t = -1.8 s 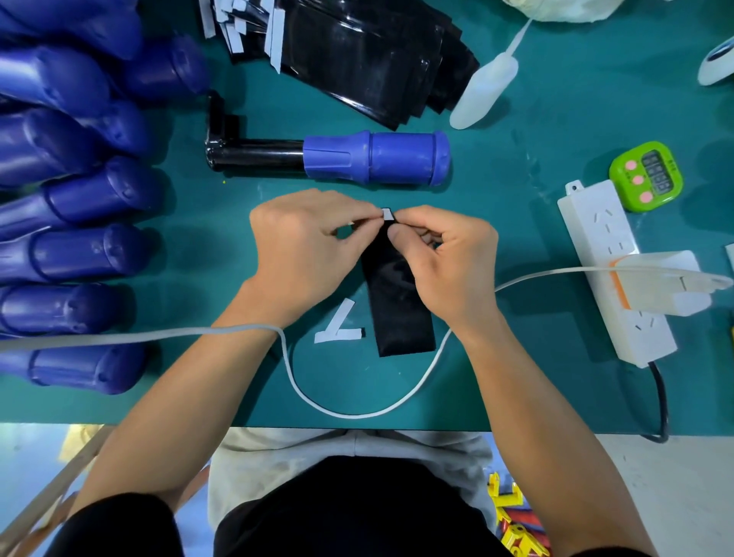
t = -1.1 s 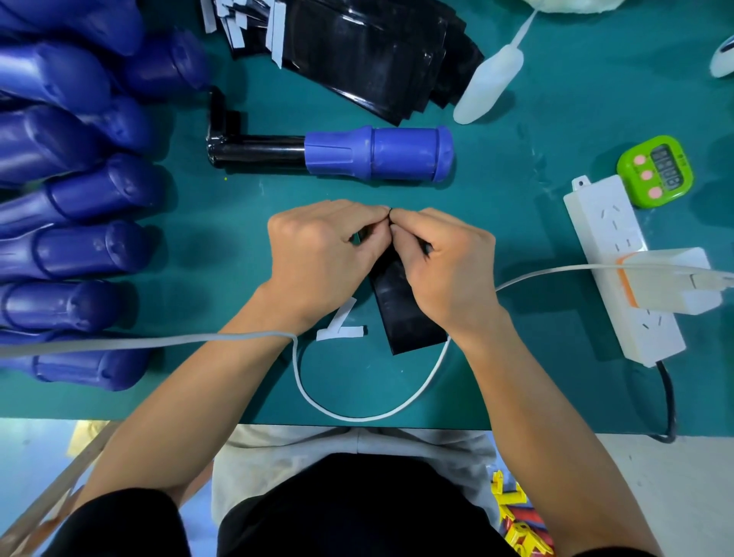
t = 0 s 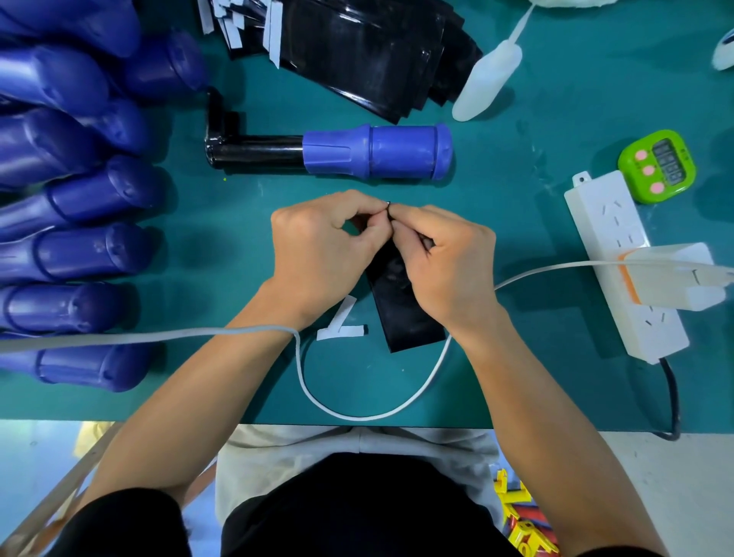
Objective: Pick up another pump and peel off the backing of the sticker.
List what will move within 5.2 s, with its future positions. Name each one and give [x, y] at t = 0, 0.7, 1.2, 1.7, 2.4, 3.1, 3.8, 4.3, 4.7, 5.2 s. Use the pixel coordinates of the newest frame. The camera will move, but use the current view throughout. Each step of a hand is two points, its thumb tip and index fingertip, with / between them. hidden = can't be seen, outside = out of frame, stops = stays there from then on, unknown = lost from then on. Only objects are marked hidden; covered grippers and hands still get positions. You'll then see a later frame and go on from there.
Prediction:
black ProTaper sticker: [399, 289] [397, 284] [394, 276] [394, 272] [395, 278] [403, 272] [414, 249] [459, 227] [431, 281] [432, 279]
white backing strip: hidden hidden [386, 189] [388, 188] [385, 190] [390, 190] [363, 178] [357, 287] [358, 269] [358, 269]
left hand: [372, 210]/[376, 206] [378, 203]/[381, 201] [392, 193]/[391, 192] [384, 188]/[388, 184] [378, 197]/[383, 203] [386, 192]/[390, 189] [338, 188]/[343, 183] [351, 277]/[352, 274] [331, 179]/[327, 160] [363, 169]/[344, 127]
right hand: [401, 218]/[389, 212] [402, 213]/[393, 204] [404, 206]/[390, 201] [405, 209]/[391, 193] [402, 209]/[390, 200] [406, 205]/[394, 201] [437, 188]/[426, 186] [486, 182]/[478, 177] [435, 207]/[432, 216] [468, 107]/[494, 68]

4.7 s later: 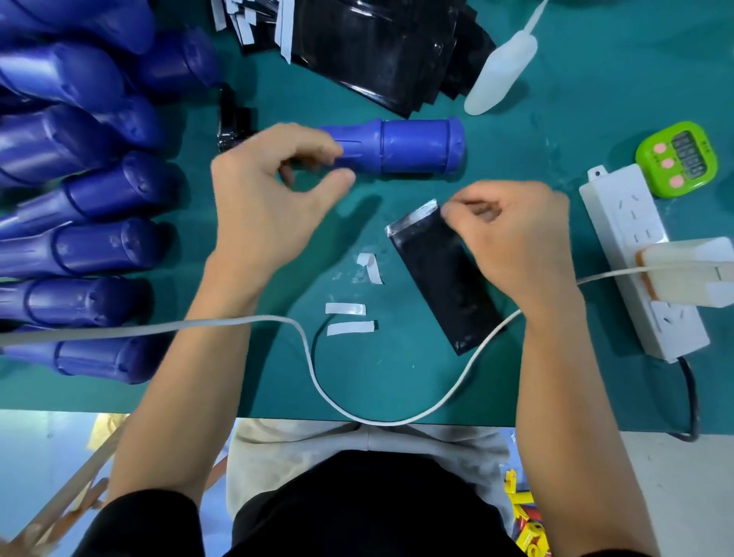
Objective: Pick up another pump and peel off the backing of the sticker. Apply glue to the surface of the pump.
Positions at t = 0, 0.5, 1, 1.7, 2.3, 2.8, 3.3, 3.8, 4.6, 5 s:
blue and black pump: [349, 148] [357, 144] [356, 142] [351, 161] [355, 151] [358, 166] [352, 167] [354, 178] stops
translucent glue bottle: [502, 71] [505, 67] [516, 130] [526, 129] [559, 132] [531, 128] [575, 114] [563, 133] [547, 131] [528, 135]
left hand: [344, 176]/[340, 156] [376, 166]/[357, 123] [371, 147]/[359, 120] [368, 189]/[350, 132] [369, 152]/[350, 131] [385, 183]/[368, 141] [380, 196]/[359, 125] [371, 203]/[360, 134] [388, 186]/[366, 138] [390, 193]/[367, 141]
right hand: [449, 203]/[445, 213] [482, 101]/[510, 61] [489, 147]/[500, 120] [543, 129]/[517, 125] [533, 149]/[523, 137] [520, 126]/[498, 132] [544, 119]/[529, 98] [517, 122]/[509, 125] [490, 118]/[499, 115] [472, 125]/[482, 124]

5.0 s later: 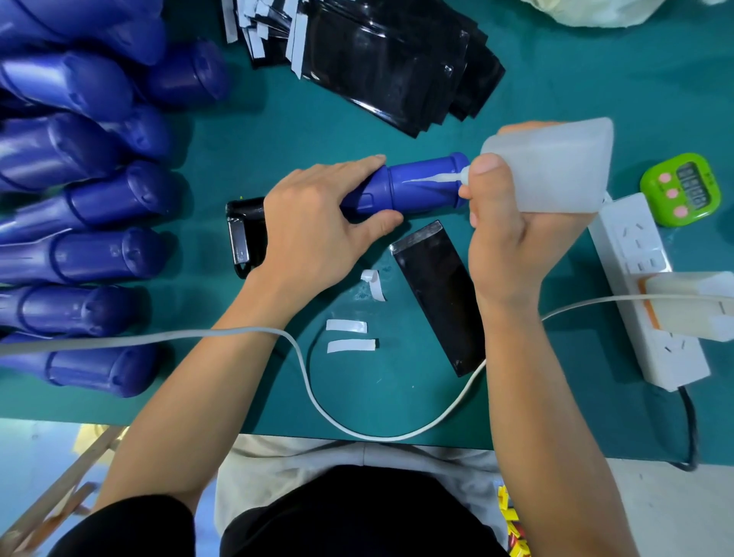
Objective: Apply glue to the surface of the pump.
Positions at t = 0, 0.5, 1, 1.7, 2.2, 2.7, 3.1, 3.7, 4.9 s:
translucent glue bottle: [544, 167] [531, 168] [530, 167] [536, 170] [556, 172] [586, 173] [609, 174] [564, 169] [594, 170]
right hand: [485, 150]/[494, 150] [475, 151]/[485, 147] [475, 153]/[478, 155] [484, 153]/[491, 149] [501, 152]/[511, 149] [527, 149]/[542, 150] [544, 148]/[569, 143] [506, 153]/[515, 146] [533, 150]/[554, 142]

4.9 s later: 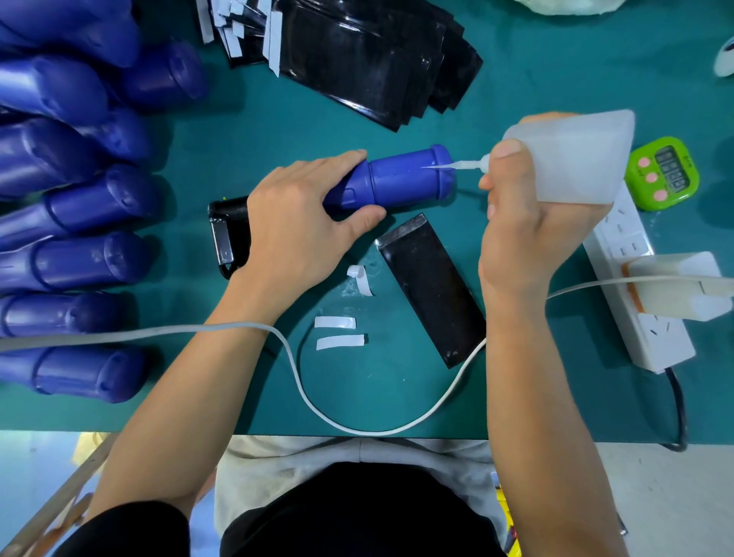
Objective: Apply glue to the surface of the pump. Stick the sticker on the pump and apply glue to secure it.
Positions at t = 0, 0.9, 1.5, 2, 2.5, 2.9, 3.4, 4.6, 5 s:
black ProTaper sticker: [432, 289] [432, 289] [432, 289] [399, 244] [435, 253] [430, 239] [413, 245] stops
translucent glue bottle: [567, 157] [585, 118] [551, 110] [523, 105] stops
right hand: [507, 139]/[527, 130] [545, 136]/[537, 115] unknown

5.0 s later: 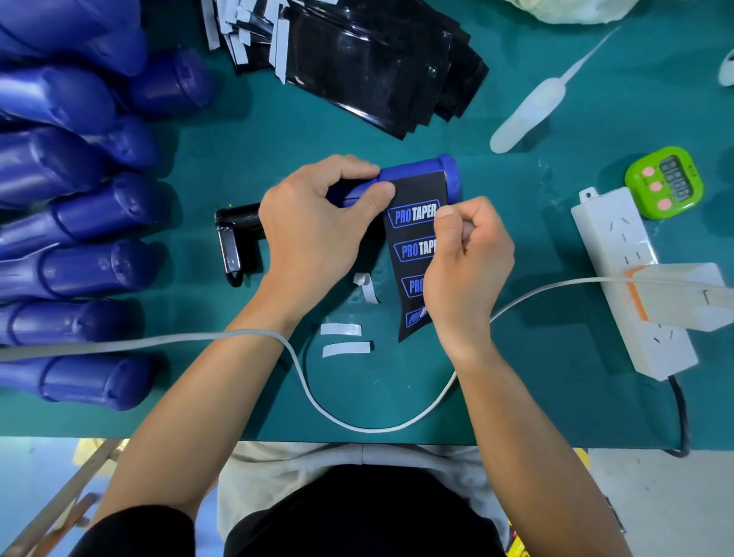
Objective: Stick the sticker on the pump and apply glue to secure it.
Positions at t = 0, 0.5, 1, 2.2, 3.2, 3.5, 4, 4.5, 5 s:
blue and black pump: [346, 194] [339, 193] [348, 189] [349, 203] [348, 198] [349, 195] [349, 195] [380, 180] [356, 192]
left hand: [386, 181]/[377, 172] [363, 168]/[375, 177] [372, 162]/[377, 157] [376, 204]/[372, 161] [371, 172]/[373, 157] [375, 168]/[375, 156] [376, 170]/[376, 156] [409, 150]/[399, 176] [382, 164]/[382, 159]
right hand: [451, 210]/[443, 232] [452, 202]/[475, 192] [439, 157]/[429, 149] [437, 183]/[433, 180] [438, 177]/[437, 176] [437, 173]/[434, 171] [434, 176]/[461, 130] [436, 183]/[458, 129] [450, 171]/[452, 145]

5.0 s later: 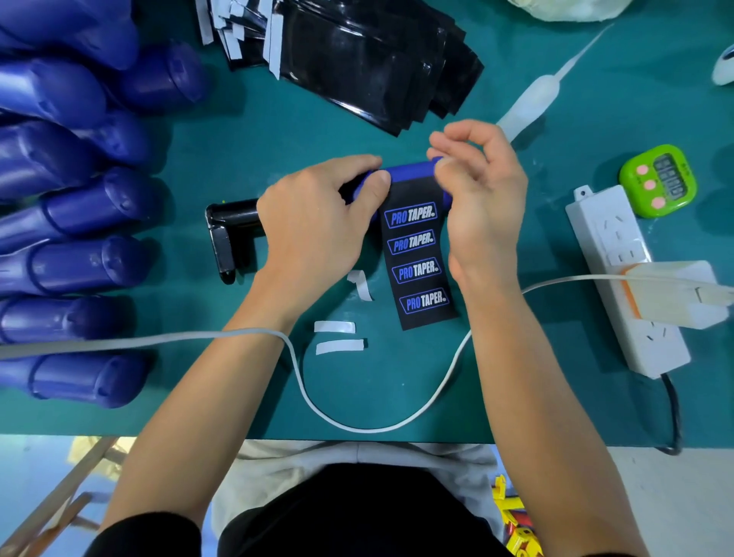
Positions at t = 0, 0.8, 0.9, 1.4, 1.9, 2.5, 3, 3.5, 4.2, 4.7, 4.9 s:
black ProTaper sticker: [414, 251] [415, 253] [414, 253] [414, 248] [416, 247] [411, 246] [410, 219] [409, 213] [422, 205] [424, 166] [441, 138]
blue and black pump: [352, 189] [352, 191] [351, 190] [348, 188] [351, 196] [363, 203] [358, 190] [358, 186] [344, 192] [354, 199] [380, 209]
left hand: [378, 162]/[378, 156] [376, 163]/[378, 157] [375, 161]/[378, 157] [370, 156]/[375, 154] [342, 206]/[375, 149] [346, 215]/[384, 169] [361, 209]/[385, 135] [365, 203]/[373, 129] [374, 219]/[374, 121] [399, 219]/[388, 127] [399, 191]/[404, 133]
right hand: [446, 170]/[448, 143] [429, 169]/[451, 139] [430, 167]/[448, 143] [483, 157]/[500, 149] [480, 161]/[488, 156] [471, 190]/[441, 165] [422, 179]/[445, 209] [416, 211]/[446, 238] [432, 213]/[433, 213] [437, 170]/[445, 178] [447, 134]/[432, 130]

